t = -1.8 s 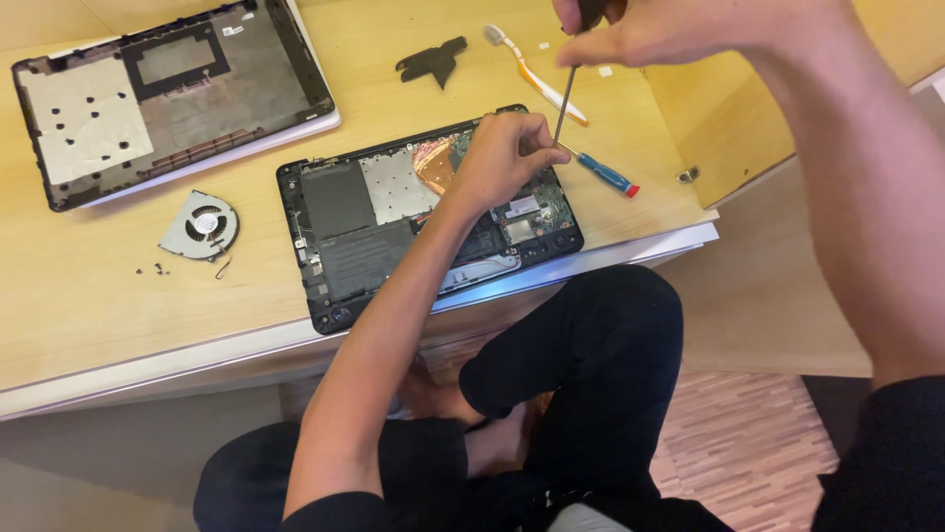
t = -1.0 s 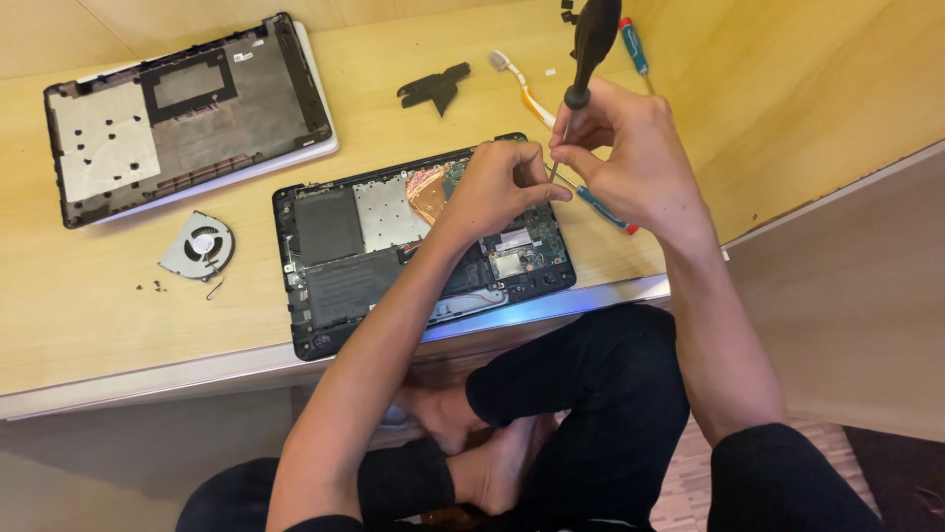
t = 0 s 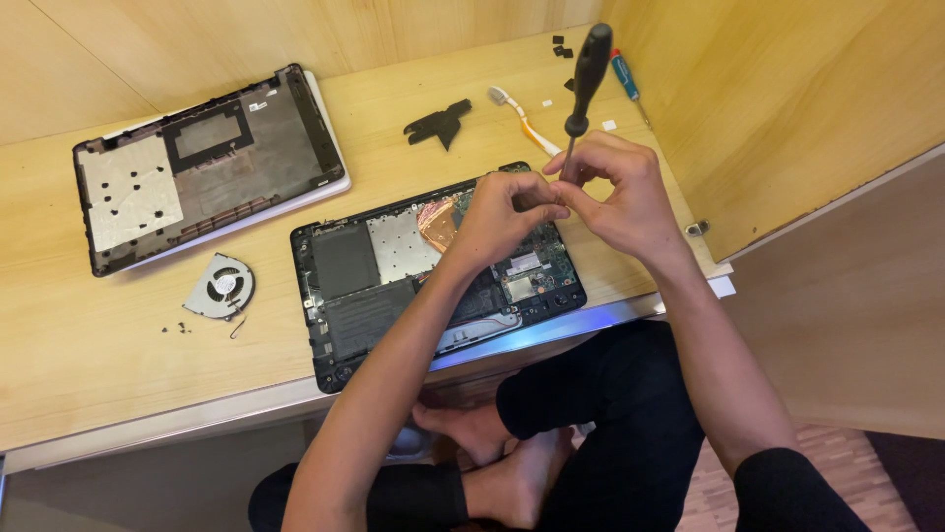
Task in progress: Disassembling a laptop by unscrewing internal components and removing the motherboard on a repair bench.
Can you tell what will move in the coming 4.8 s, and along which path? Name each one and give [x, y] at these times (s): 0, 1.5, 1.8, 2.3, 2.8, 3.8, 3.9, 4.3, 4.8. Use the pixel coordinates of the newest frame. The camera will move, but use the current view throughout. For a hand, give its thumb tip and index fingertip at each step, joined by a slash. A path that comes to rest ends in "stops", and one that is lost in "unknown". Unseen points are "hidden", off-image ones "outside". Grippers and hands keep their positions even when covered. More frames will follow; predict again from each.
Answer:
long black-handled screwdriver: [577, 121] [610, 112] [605, 109] [696, 99] [633, 141] [610, 83] [581, 32] [590, 56] [567, 79]
left hand: [567, 215]/[567, 206] [564, 214]/[566, 203] [567, 218]/[561, 202] [544, 193]/[554, 173] [165, 275]/[169, 250] [157, 321]/[157, 290] [148, 322]/[154, 291] [217, 243]/[213, 213] [531, 164]/[539, 150]
right hand: [549, 184]/[550, 171] [559, 189]/[556, 172] [561, 178]/[557, 162] [596, 141]/[593, 128] [570, 152]/[554, 151] [557, 108]/[542, 117] [541, 84]/[527, 99] [545, 93]/[534, 104] [532, 114]/[524, 115]

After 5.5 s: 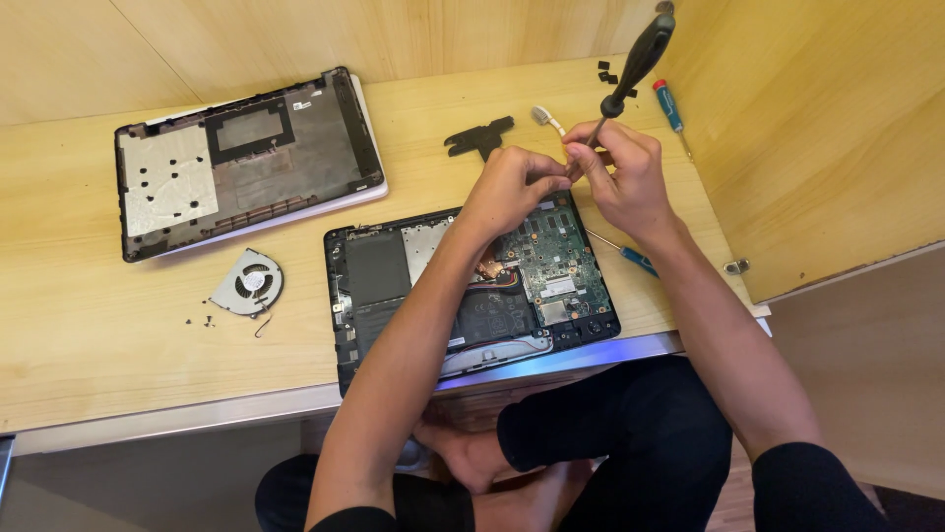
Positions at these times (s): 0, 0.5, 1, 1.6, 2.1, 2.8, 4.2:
long black-handled screwdriver: [613, 105] [583, 105] [578, 87] [546, 108] [583, 85] [569, 71] [576, 84]
left hand: [567, 184]/[574, 175] [569, 188]/[566, 181] [576, 183]/[559, 191] [572, 181]/[582, 172] [570, 173]/[579, 181] [575, 176]/[579, 173] [572, 175]/[583, 160]
right hand: [575, 141]/[567, 138] [560, 149]/[555, 137] [560, 67]/[587, 20] [556, 102]/[535, 111] [575, 91]/[567, 87] [553, 140]/[555, 138] [619, 69]/[582, 91]

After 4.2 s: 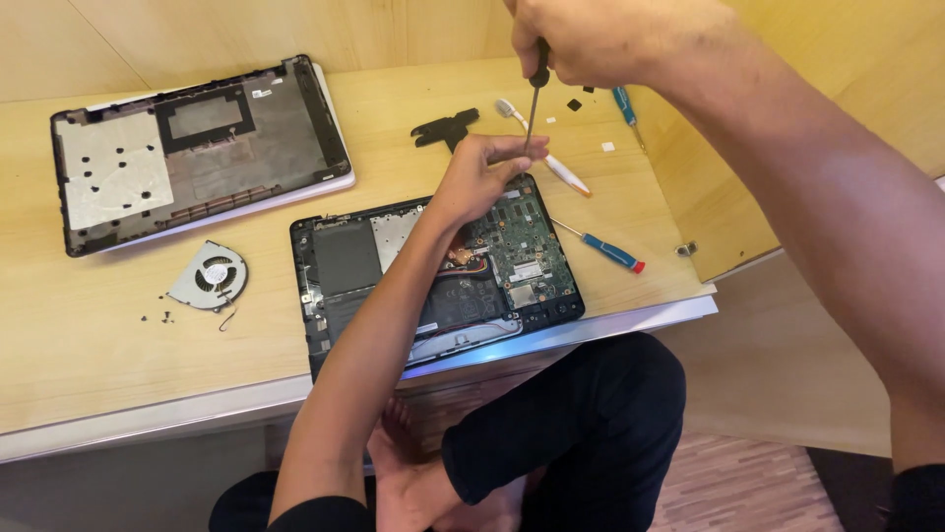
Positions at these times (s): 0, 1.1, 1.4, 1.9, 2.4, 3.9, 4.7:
long black-handled screwdriver: [539, 75] [530, 74] [601, 61] [658, 65] [531, 79] [574, 83] [555, 83]
left hand: [537, 164]/[547, 150] [535, 168]/[528, 122] [515, 174]/[528, 132] [505, 155]/[520, 124] [217, 246]/[227, 220] [486, 258]/[474, 259] [481, 251]/[476, 243]
right hand: [579, 61]/[544, 82] [518, 141]/[515, 129] [545, 127]/[541, 113] [563, 114]/[560, 104] [564, 120]/[544, 100] [539, 127]/[532, 129] [532, 131]/[525, 131]

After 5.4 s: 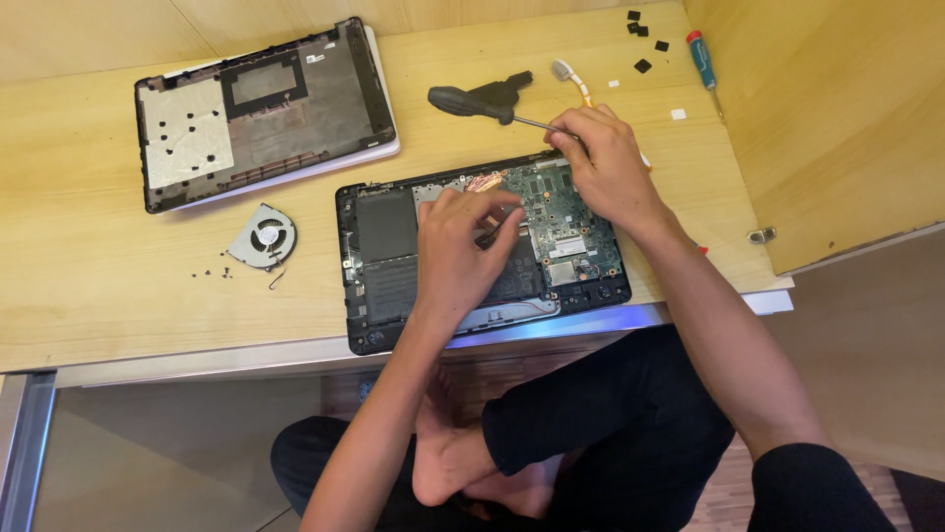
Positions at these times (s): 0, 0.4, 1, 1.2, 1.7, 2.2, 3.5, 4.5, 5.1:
long black-handled screwdriver: [509, 117] [512, 104] [587, 57] [620, 38] [642, 19] [619, 30] [590, 50] [562, 63] [557, 69]
green laptop motherboard: [563, 222] [563, 222] [557, 211] [556, 207] [456, 98] [457, 15] [472, 55] [450, 74] [450, 74]
black T-shaped plastic piece: [503, 90] [503, 90] [503, 90] [503, 90] [503, 90] [503, 90] [503, 90] [190, 161] [110, 236]
left hand: [519, 212]/[517, 208] [515, 218]/[509, 204] [505, 209]/[480, 150] [505, 211]/[496, 177] [407, 145]/[379, 114] [433, 69]/[406, 60] [499, 90]/[446, 83] [212, 173]/[180, 143] [92, 257]/[65, 249]
right hand: [552, 132]/[544, 143] [561, 127]/[558, 145] [584, 105]/[568, 121] [604, 97]/[586, 107] [648, 79]/[627, 98] [636, 88]/[615, 106] [625, 94]/[610, 109] [602, 102]/[589, 113] [594, 105]/[582, 118]

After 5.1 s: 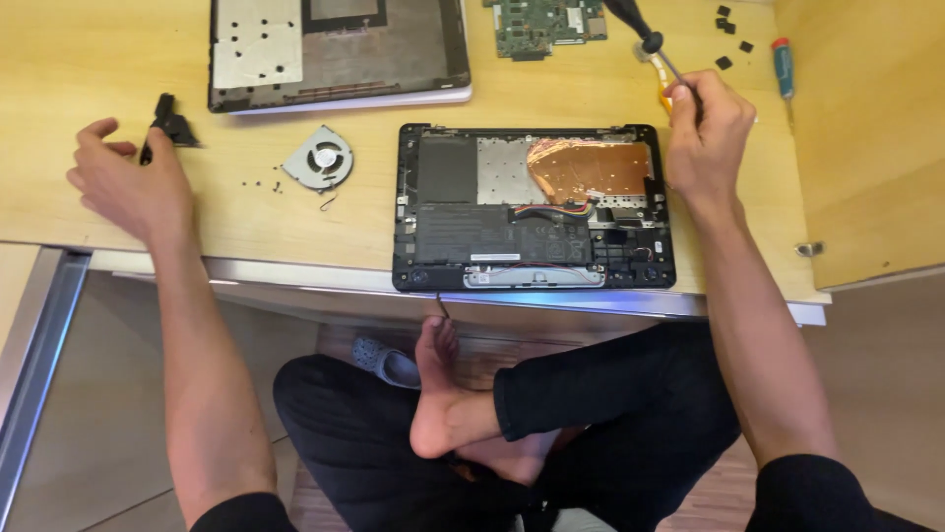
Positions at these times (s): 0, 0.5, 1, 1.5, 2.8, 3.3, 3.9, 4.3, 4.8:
long black-handled screwdriver: [653, 43] [662, 40] [642, 58] [632, 61] [665, 41] [759, 75] [686, 175] [687, 179] [662, 184]
left hand: [146, 146]/[122, 131] [381, 344]/[378, 335] [513, 389]/[493, 411] [482, 435]/[463, 448] [502, 261]/[506, 179] [544, 260]/[562, 179] [637, 260]/[639, 259] [631, 257]/[632, 256] [629, 260]/[625, 256]
right hand: [681, 86]/[665, 98] [693, 78]/[679, 96] [682, 91]/[672, 100] [666, 97]/[656, 105] [641, 42]/[615, 66] [687, 100]/[653, 142] [705, 157]/[750, 112] [708, 127]/[728, 130] [683, 175]/[679, 181]

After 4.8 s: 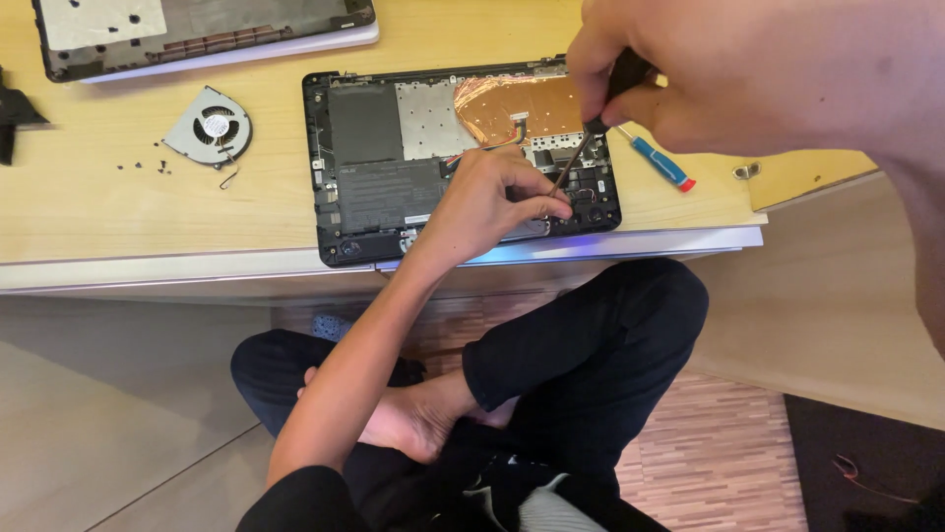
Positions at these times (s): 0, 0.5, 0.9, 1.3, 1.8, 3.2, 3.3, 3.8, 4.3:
long black-handled screwdriver: [598, 123] [585, 100] [602, 116] [599, 132] [613, 147] [744, 129] [742, 120] [769, 116] [739, 97]
left hand: [573, 210]/[569, 206] [567, 200]/[568, 193] [563, 219]/[565, 194] [563, 215]/[560, 197] [554, 214]/[558, 198] [546, 202]/[572, 164] [548, 203]/[571, 169] [550, 182]/[563, 164] [111, 151]/[105, 144]
right hand: [620, 110]/[616, 117] [595, 137]/[627, 65] [547, 181]/[550, 166] [547, 186]/[555, 148] [553, 188]/[564, 168] [618, 158]/[627, 134] [618, 157]/[627, 133] [643, 146]/[652, 121] [639, 130]/[641, 111]

